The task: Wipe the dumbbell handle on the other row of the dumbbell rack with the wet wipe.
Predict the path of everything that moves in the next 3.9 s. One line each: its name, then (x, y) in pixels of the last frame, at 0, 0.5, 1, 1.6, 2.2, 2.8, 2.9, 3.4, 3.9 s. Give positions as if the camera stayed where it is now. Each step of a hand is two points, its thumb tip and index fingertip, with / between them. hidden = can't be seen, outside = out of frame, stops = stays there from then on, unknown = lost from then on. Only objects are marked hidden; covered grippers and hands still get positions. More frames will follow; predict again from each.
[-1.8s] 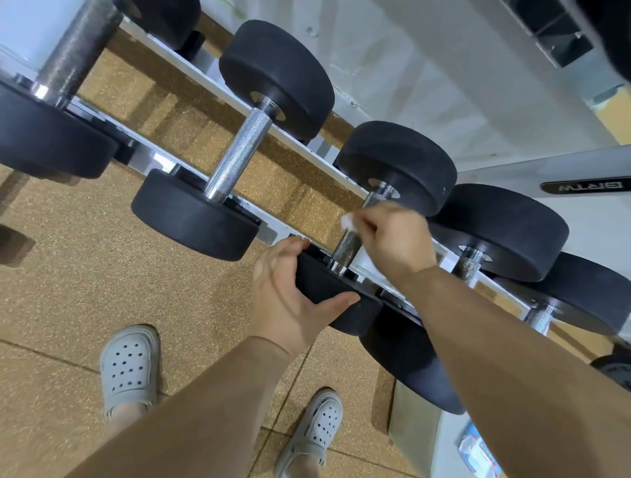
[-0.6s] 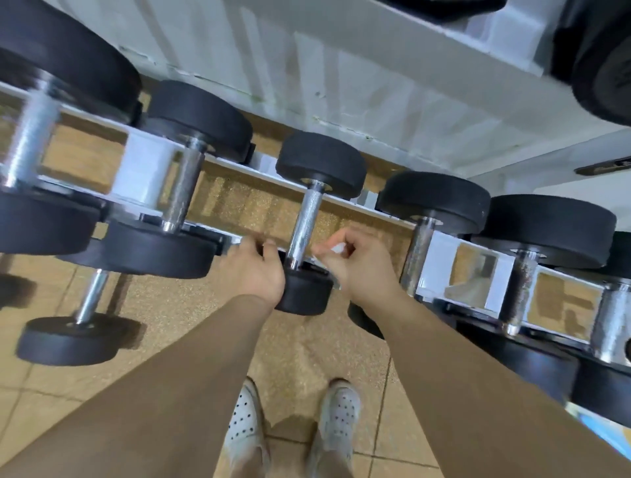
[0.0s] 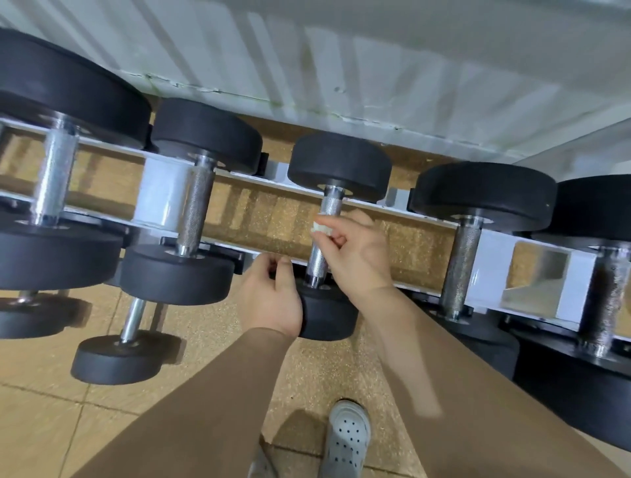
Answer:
small white wet wipe: (321, 228) (321, 220) (316, 217) (309, 251) (310, 227) (321, 204) (309, 238) (313, 244) (325, 230)
left hand: (278, 257)/(287, 263) (279, 252)/(287, 263) (280, 254)/(284, 268) (280, 252)/(285, 267) (279, 249)/(286, 270) (284, 250)/(288, 264) (290, 253)/(288, 262) (296, 259)/(294, 262) (298, 266)/(293, 252)
right hand: (316, 234)/(316, 220) (322, 225)/(317, 207) (326, 216)/(321, 205) (311, 260)/(308, 255) (318, 225)/(314, 219) (331, 207)/(325, 201) (317, 239)/(311, 237) (320, 243)/(319, 242) (331, 237)/(335, 230)

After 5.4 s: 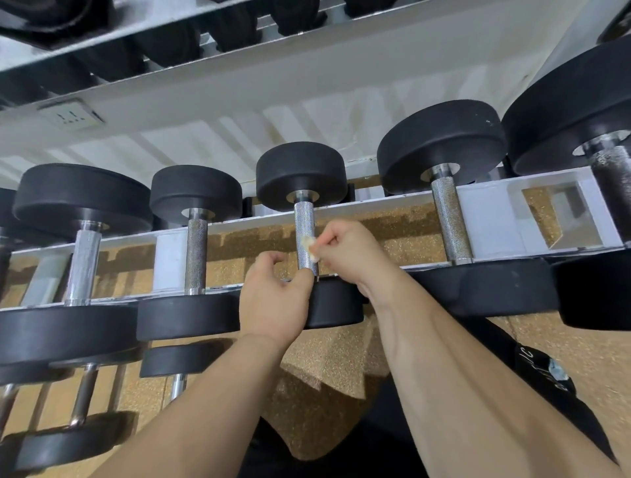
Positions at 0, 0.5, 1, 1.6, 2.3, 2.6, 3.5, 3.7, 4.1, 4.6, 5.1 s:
small white wet wipe: (311, 245) (304, 226) (298, 227) (293, 221) (297, 266) (298, 236) (292, 213) (295, 276) (298, 249) (295, 252) (299, 258)
left hand: (306, 268)/(291, 257) (308, 269)/(286, 253) (290, 280)/(283, 270) (287, 291)/(284, 269) (286, 294)/(287, 274) (286, 292)/(287, 272) (285, 292)/(287, 270) (286, 292)/(287, 272) (292, 288)/(286, 273) (292, 289)/(270, 256) (303, 250)/(277, 244)
right hand: (311, 247)/(319, 252) (312, 226)/(314, 231) (296, 222)/(300, 220) (298, 219)/(299, 220) (297, 262)/(299, 263) (296, 233)/(296, 236) (295, 210)/(304, 217) (304, 274)/(304, 274) (307, 249)/(301, 245) (304, 253)/(302, 255) (315, 256)/(307, 260)

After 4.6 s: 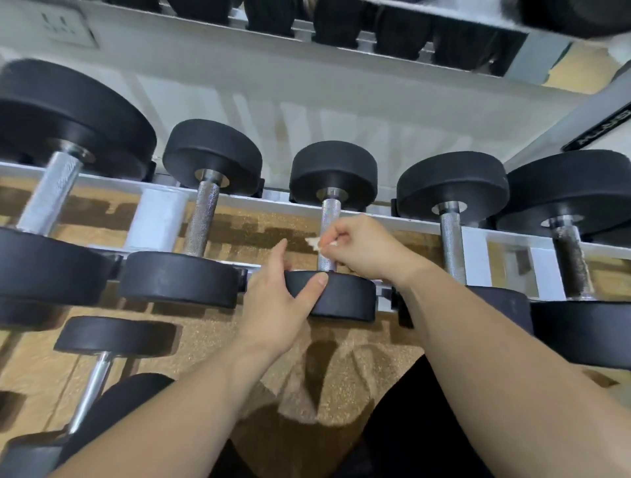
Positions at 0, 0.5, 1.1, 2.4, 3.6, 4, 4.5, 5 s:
small white wet wipe: (314, 242) (318, 250) (322, 224) (195, 198) (175, 244) (176, 228) (199, 192) (186, 225)
left hand: (323, 275)/(287, 241) (332, 241)/(295, 231) (330, 247)/(299, 231) (165, 237)/(162, 244) (173, 236)/(163, 238) (161, 237)/(157, 238) (169, 225)/(160, 232) (162, 222)/(159, 234)
right hand: (322, 246)/(322, 248) (332, 251)/(326, 253) (330, 222)/(327, 224) (197, 194)/(193, 191) (189, 241)/(177, 239) (184, 226)/(178, 223) (208, 199)/(205, 198) (194, 230)/(194, 229)

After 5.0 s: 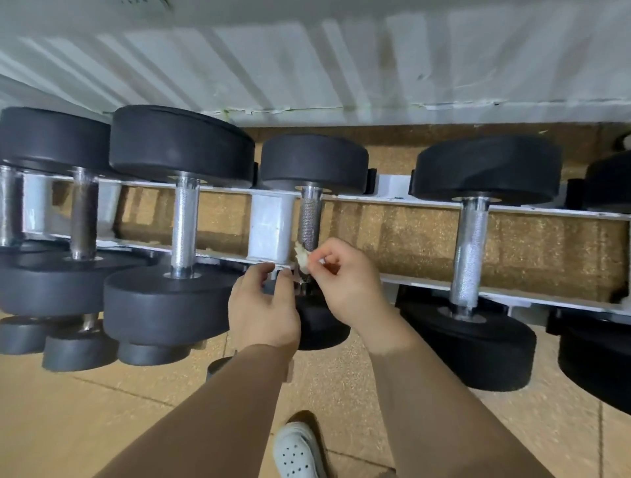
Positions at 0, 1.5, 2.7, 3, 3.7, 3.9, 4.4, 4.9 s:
small white wet wipe: (302, 258) (319, 211) (307, 263) (313, 231) (306, 214) (289, 257) (293, 266) (292, 245)
left hand: (281, 269)/(277, 263) (280, 262)/(279, 267) (286, 262)/(284, 268) (274, 262)/(283, 286) (265, 281)/(282, 274) (269, 289)/(279, 275) (284, 314)/(257, 278) (290, 316)/(255, 279)
right hand: (309, 261)/(309, 264) (322, 220)/(322, 218) (306, 264)/(299, 266) (309, 232)/(310, 226) (311, 216)/(307, 202) (296, 259)/(297, 257) (297, 275)/(293, 269) (295, 256)/(295, 252)

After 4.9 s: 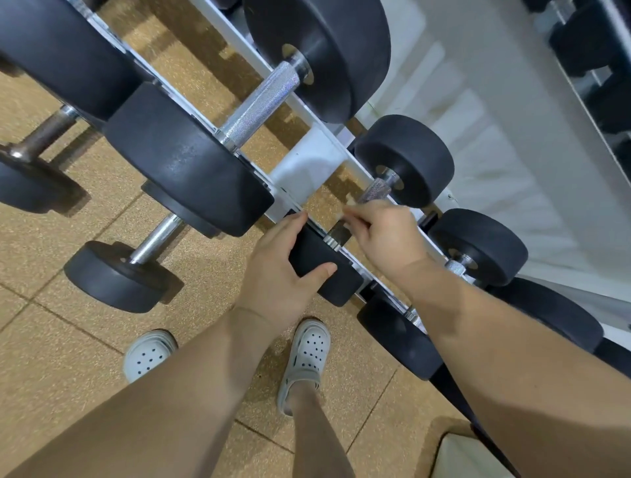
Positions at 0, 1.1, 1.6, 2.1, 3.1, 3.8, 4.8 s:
small white wet wipe: (349, 205) (339, 215) (354, 200) (355, 208) (377, 198) (362, 213) (354, 211)
left hand: (330, 263)/(303, 210) (329, 265)/(303, 213) (331, 259)/(305, 214) (354, 211)/(329, 212) (356, 216)/(330, 236) (355, 212)/(342, 244) (356, 238)/(337, 211)
right hand: (348, 215)/(343, 211) (341, 220)/(335, 217) (354, 206)/(350, 203) (366, 212)/(360, 213) (385, 202)/(379, 199) (369, 213)/(366, 216) (359, 215)/(353, 217)

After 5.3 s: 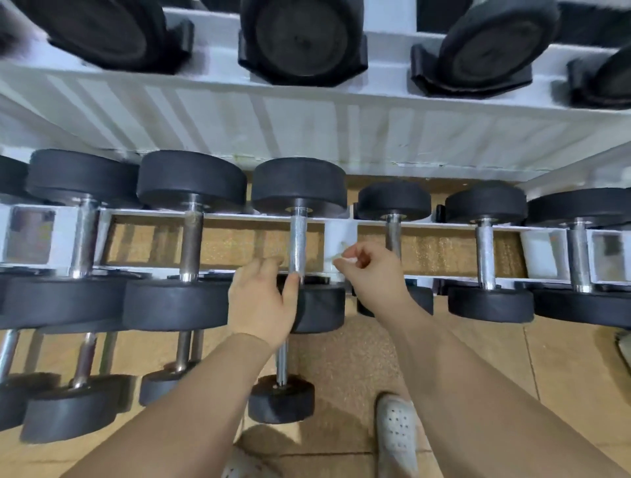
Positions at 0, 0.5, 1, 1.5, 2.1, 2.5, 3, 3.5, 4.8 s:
small white wet wipe: (345, 260) (313, 248) (294, 232) (293, 234) (291, 235) (294, 230) (290, 228) (288, 233) (288, 246)
left hand: (290, 274)/(280, 264) (280, 269)/(279, 262) (280, 264)/(276, 257) (282, 264)/(278, 260) (281, 266)/(283, 271) (280, 265)/(283, 275) stops
right hand: (337, 258)/(344, 258) (309, 253)/(319, 257) (295, 237)/(289, 230) (294, 229)/(291, 224) (298, 235)/(292, 228) (300, 223)/(292, 219) (296, 223)/(288, 218) (294, 229)/(286, 224) (294, 241)/(285, 237)

